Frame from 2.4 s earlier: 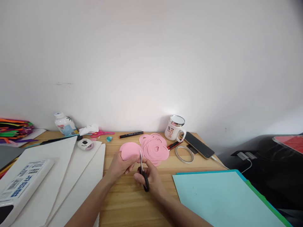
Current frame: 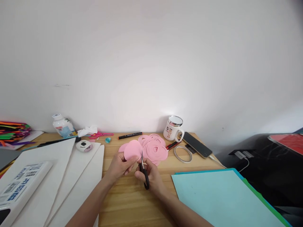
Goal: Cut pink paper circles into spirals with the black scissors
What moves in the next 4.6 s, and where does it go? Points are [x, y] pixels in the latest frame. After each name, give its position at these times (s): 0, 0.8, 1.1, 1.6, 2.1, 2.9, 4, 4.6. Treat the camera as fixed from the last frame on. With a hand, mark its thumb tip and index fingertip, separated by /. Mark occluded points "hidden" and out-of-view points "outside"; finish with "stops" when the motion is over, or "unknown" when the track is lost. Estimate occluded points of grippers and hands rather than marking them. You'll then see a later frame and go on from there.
right hand: [134, 174]/[139, 165] [135, 172]/[139, 168] [133, 174]/[138, 168] [133, 175]/[138, 166] [135, 173]/[139, 167] [133, 173]/[138, 167] [137, 168]/[140, 166] [133, 173]/[136, 169]

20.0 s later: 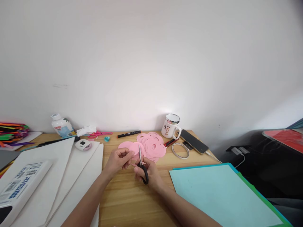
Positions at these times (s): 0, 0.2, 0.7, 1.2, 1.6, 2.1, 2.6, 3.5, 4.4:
right hand: [132, 169]/[137, 166] [132, 169]/[138, 167] [131, 170]/[135, 169] [129, 175]/[135, 168] [132, 175]/[135, 165] [132, 172]/[134, 168] [131, 170]/[136, 170] [133, 173]/[135, 165] [131, 171]/[136, 169]

